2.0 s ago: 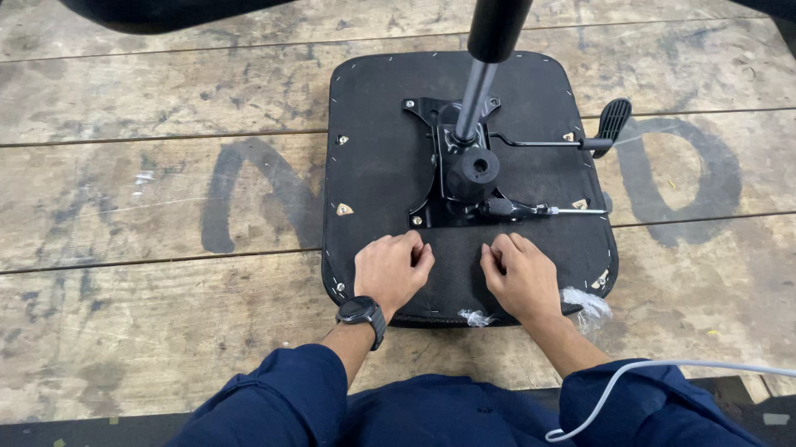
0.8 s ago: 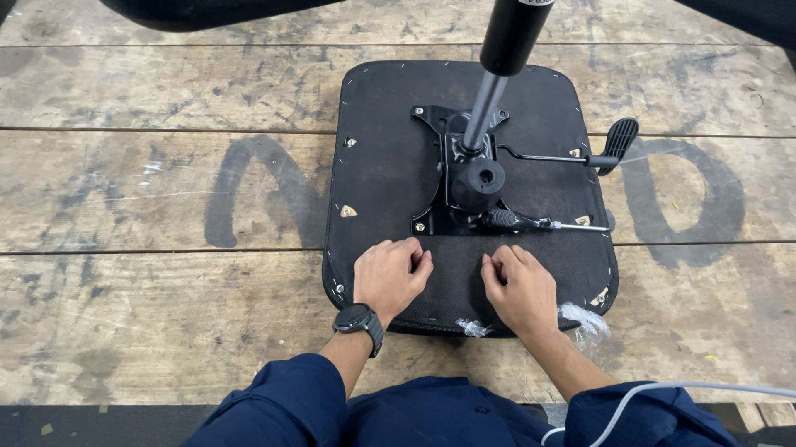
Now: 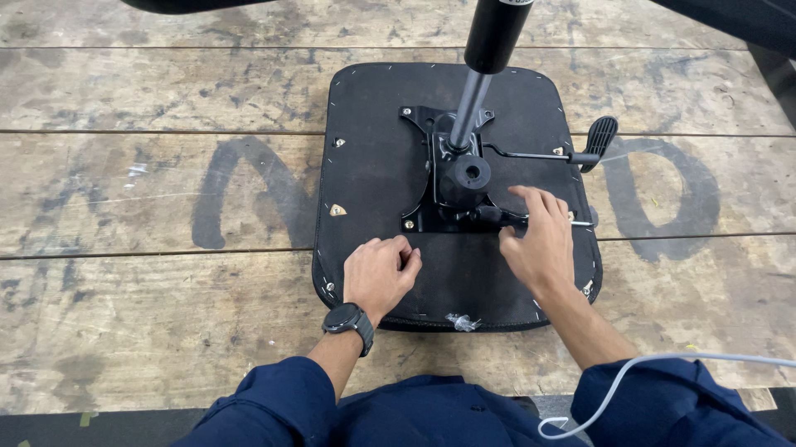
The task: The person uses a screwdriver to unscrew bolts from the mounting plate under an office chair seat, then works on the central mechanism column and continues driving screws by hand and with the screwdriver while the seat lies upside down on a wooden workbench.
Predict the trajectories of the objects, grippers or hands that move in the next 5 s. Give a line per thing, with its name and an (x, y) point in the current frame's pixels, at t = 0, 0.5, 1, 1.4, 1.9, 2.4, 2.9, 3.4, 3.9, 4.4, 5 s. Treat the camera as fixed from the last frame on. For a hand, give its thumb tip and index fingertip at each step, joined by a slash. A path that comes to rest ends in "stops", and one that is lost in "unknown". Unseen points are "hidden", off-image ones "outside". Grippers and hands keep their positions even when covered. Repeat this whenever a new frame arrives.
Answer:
black-handled screwdriver: (515, 219) (514, 230) (484, 246) (458, 242) (513, 222) (574, 199) (573, 198) (561, 182) (556, 181) stops
right hand: (511, 232)/(515, 196) (514, 244)/(509, 220) (489, 256)/(488, 234) (441, 230)/(441, 232) (516, 207)/(523, 206) (567, 192)/(593, 181) (560, 196)/(587, 180) (552, 180)/(571, 162) (553, 166)/(590, 141) (553, 154)/(580, 134) (557, 156)/(578, 132)

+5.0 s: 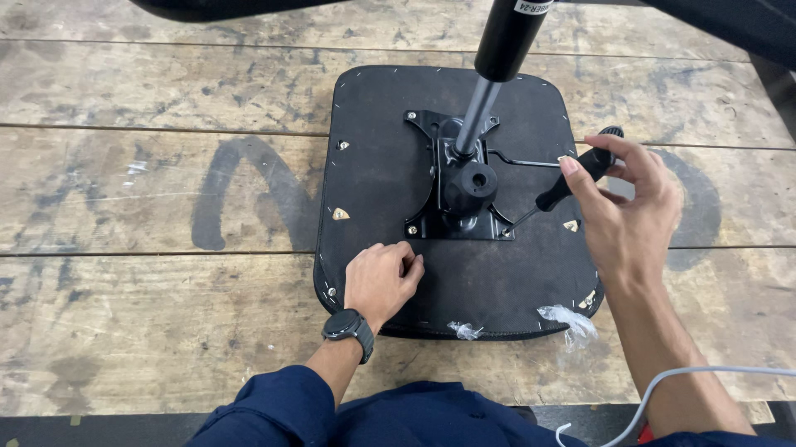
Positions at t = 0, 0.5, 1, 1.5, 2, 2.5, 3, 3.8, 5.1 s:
right hand: (565, 167)/(586, 143) (562, 179)/(582, 151) (580, 180)/(584, 142) (559, 177)/(572, 147) (560, 187)/(569, 153) (574, 188)/(581, 157) (557, 186)/(574, 158) (563, 176)/(572, 155) (562, 169)/(584, 145)

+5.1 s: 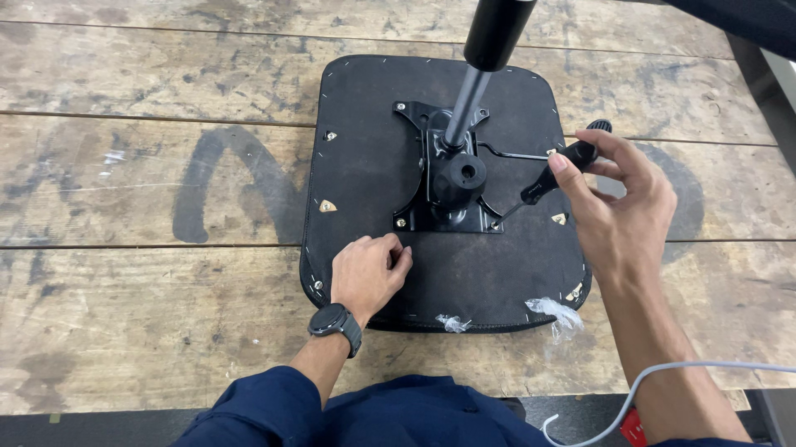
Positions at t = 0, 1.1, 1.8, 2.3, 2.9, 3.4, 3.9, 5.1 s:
right hand: (553, 163)/(575, 139) (550, 169)/(563, 135) (543, 169)/(562, 141) (553, 173)/(566, 142) (565, 177)/(575, 140) (558, 173)/(577, 142) (563, 180)/(572, 145) (558, 175)/(566, 135)

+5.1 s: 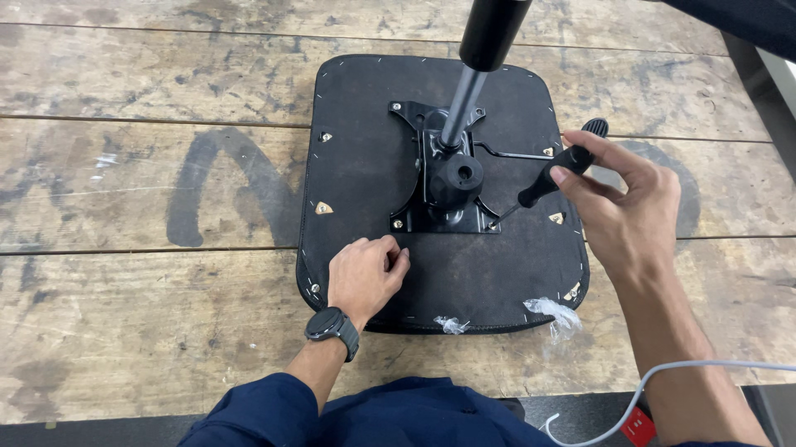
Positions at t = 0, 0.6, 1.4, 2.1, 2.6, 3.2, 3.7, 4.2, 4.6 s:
right hand: (559, 175)/(567, 135) (556, 166)/(568, 133) (543, 164)/(547, 141) (559, 159)/(580, 135) (552, 164)/(559, 130) (565, 168)/(568, 134) (559, 161)/(581, 144) (550, 168)/(569, 146) (568, 170)/(578, 139)

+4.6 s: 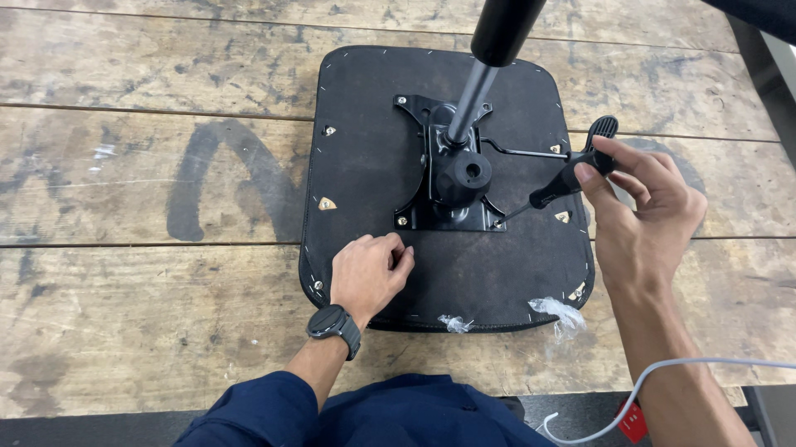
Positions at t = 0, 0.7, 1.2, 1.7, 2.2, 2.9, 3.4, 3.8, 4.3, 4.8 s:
right hand: (582, 170)/(594, 138) (570, 169)/(579, 140) (571, 172)/(578, 142) (562, 168)/(579, 149) (571, 177)/(575, 147) (579, 171)/(590, 135) (581, 163)/(597, 137) (586, 168)/(593, 138) (557, 174)/(571, 148) (559, 175)/(573, 151)

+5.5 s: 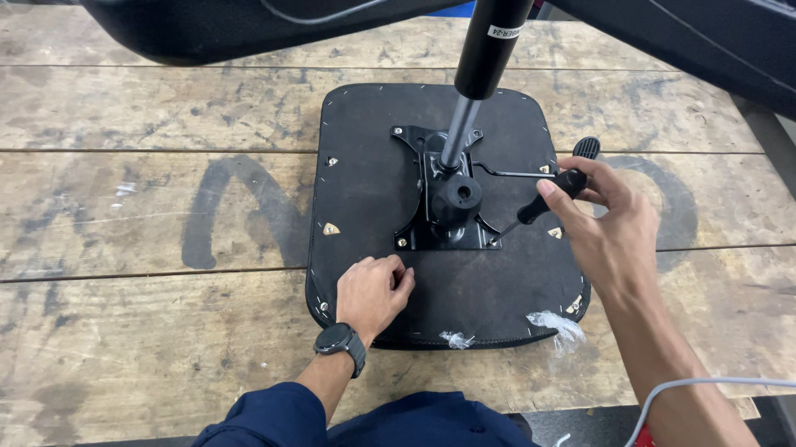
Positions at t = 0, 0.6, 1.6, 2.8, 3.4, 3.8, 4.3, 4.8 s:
black-handled screwdriver: (540, 205) (541, 205) (545, 207) (522, 171) (537, 202) (533, 199) stops
left hand: (410, 271)/(398, 284) (409, 272)/(398, 285) (410, 273)/(398, 287) (395, 236)/(382, 249) (412, 267)/(399, 281) (423, 271)/(414, 276) (421, 292)/(409, 302) (421, 259)/(411, 269)
right hand: (543, 191)/(560, 164) (554, 200)/(556, 160) (555, 189)/(576, 165) (543, 156)/(553, 134) (549, 183)/(569, 157) (542, 186)/(562, 159) (546, 188)/(565, 159) (533, 195)/(538, 165)

